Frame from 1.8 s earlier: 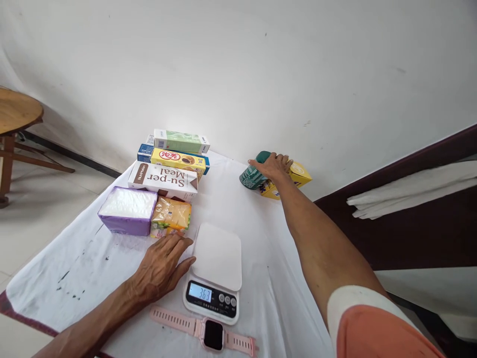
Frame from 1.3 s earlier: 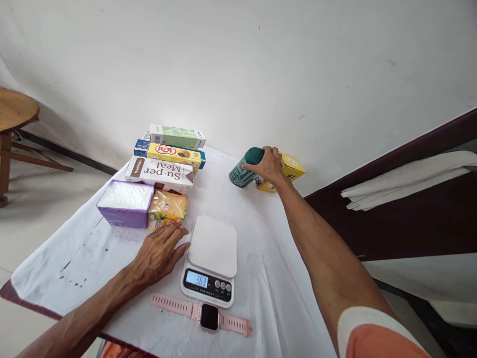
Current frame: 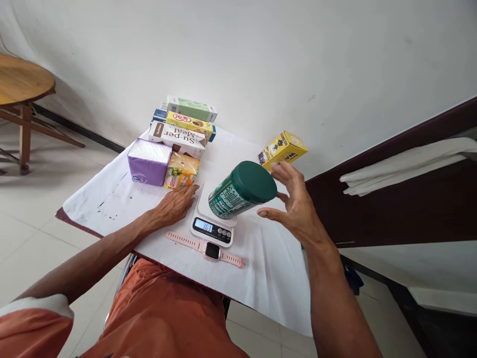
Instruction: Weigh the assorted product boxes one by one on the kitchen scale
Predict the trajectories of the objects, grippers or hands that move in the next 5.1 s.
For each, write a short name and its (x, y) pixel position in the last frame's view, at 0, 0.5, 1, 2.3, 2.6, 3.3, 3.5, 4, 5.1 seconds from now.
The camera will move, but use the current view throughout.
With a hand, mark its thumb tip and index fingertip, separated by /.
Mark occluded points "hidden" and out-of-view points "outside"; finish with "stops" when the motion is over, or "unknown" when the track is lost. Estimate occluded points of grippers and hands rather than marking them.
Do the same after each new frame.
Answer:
green lidded canister: (241, 190) (240, 189) (231, 144) (235, 122) stops
yellow COME ON box: (282, 152) (282, 152) (282, 152) (284, 148) (278, 155) (248, 186) (247, 187) (270, 157) (219, 153)
right hand: (252, 210)/(276, 162) (224, 207)/(235, 188) (221, 149)/(237, 141) (274, 150)/(296, 154) unknown

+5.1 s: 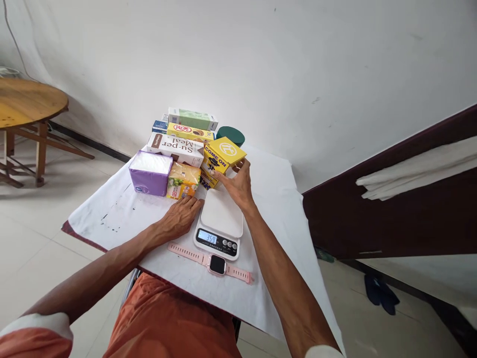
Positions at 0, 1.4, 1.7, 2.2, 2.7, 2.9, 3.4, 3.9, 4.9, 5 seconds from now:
yellow COME ON box: (221, 162) (239, 158) stops
purple tissue pack: (151, 173) (134, 190) (224, 200) (239, 198) (251, 190) (298, 157) (286, 156) stops
left hand: (190, 213)/(202, 209) (132, 197)/(109, 171) (235, 212)/(221, 181) (246, 222)/(235, 173) (258, 194)/(265, 170) (297, 160)/(306, 140) (289, 158)/(290, 144) (308, 152)/(321, 126) (179, 190)/(188, 170) (179, 187)/(185, 165)
right hand: (212, 173)/(236, 157) (264, 211)/(263, 213) (265, 211)/(264, 213) (264, 210)/(264, 212) (264, 210)/(263, 211) (262, 211)/(261, 212) (261, 214)/(258, 215) stops

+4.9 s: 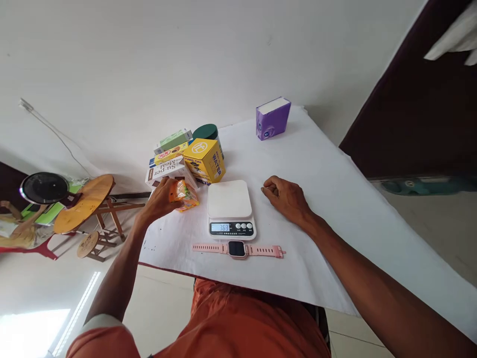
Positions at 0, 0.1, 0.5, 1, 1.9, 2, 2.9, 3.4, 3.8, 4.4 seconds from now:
yellow COME ON box: (205, 159) (205, 159) (205, 159) (205, 159) (205, 159) (205, 159) (205, 159) (210, 160) (207, 146) (228, 179)
small orange packet: (184, 195) (181, 196) (213, 183) (229, 186) (251, 126) stops
left hand: (180, 203)/(180, 185) (177, 202)/(174, 184) (206, 191)/(204, 167) (227, 195)/(227, 165) (252, 127)/(244, 116) (251, 125)/(244, 116) (232, 125)/(230, 102) (214, 159)/(197, 141) (205, 146)/(187, 123) (225, 177)/(212, 148)

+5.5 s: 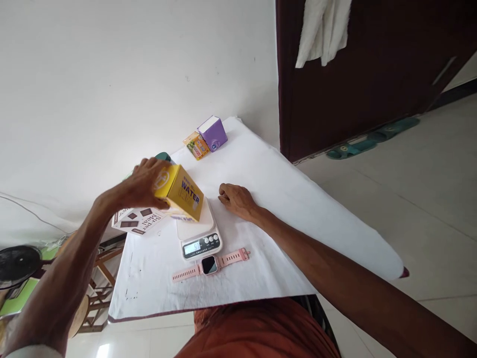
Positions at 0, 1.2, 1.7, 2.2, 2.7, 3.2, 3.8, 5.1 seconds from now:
green lidded canister: (163, 159) (163, 159) (163, 159) (163, 159) (170, 170) (177, 199) (176, 206) (198, 152)
yellow COME ON box: (179, 191) (217, 135) stops
left hand: (165, 204)/(172, 171) (221, 137)/(209, 118) (163, 172)/(152, 155) (167, 177)/(155, 161) (175, 168)/(160, 154) (182, 205)/(167, 172) (184, 215)/(162, 172) (205, 153)/(182, 137)

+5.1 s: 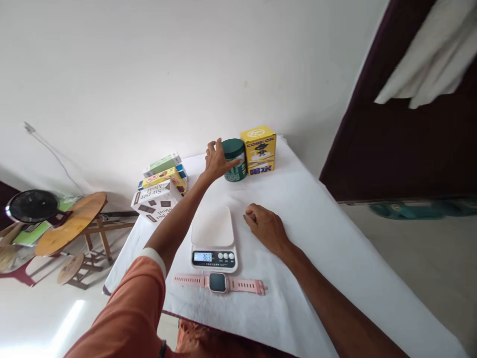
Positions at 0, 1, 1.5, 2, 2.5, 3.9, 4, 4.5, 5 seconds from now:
white Super Meal box: (157, 200) (157, 204) (163, 204) (192, 222) (190, 221) (274, 171) stops
yellow cookie box: (164, 178) (164, 178) (164, 178) (164, 178) (164, 178) (164, 178) (164, 178) (161, 192) (179, 213)
left hand: (242, 164)/(223, 140) (166, 211)/(160, 189) (174, 209)/(166, 182) (197, 209)/(193, 185) (160, 214)/(178, 210) (176, 222)/(179, 219) (170, 219)/(168, 211) (168, 193)/(160, 183) (177, 214)/(173, 201)
right hand: (247, 216)/(248, 218) (244, 217)/(247, 219) (245, 215)/(247, 218) (245, 216)/(246, 218) (213, 237)/(214, 194) (272, 195)/(289, 180) (269, 202)/(289, 188) (254, 213)/(264, 205) (256, 214)/(261, 209)

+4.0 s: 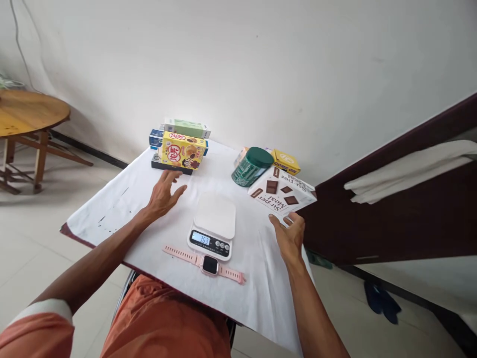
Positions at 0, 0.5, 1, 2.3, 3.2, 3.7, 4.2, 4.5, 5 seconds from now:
yellow cookie box: (183, 151) (184, 152) (222, 190) (244, 173) stops
light green and white box: (187, 128) (187, 128) (187, 128) (187, 128) (187, 128) (189, 123) (198, 122) (226, 199) (219, 207)
left hand: (184, 186)/(182, 176) (183, 157)/(180, 140) (207, 188)/(209, 172) (236, 168)/(238, 160) (189, 135)/(179, 113) (192, 134)/(179, 117) (192, 131)/(184, 115) (213, 205)/(211, 186) (203, 180)/(202, 176)
right hand: (271, 213)/(287, 211) (258, 217)/(265, 214) (259, 219)/(261, 216) (261, 220)/(260, 217) (257, 220)/(256, 219) (256, 219)/(256, 219) (257, 219)/(255, 218) (257, 219)/(255, 218) (261, 215)/(261, 212)

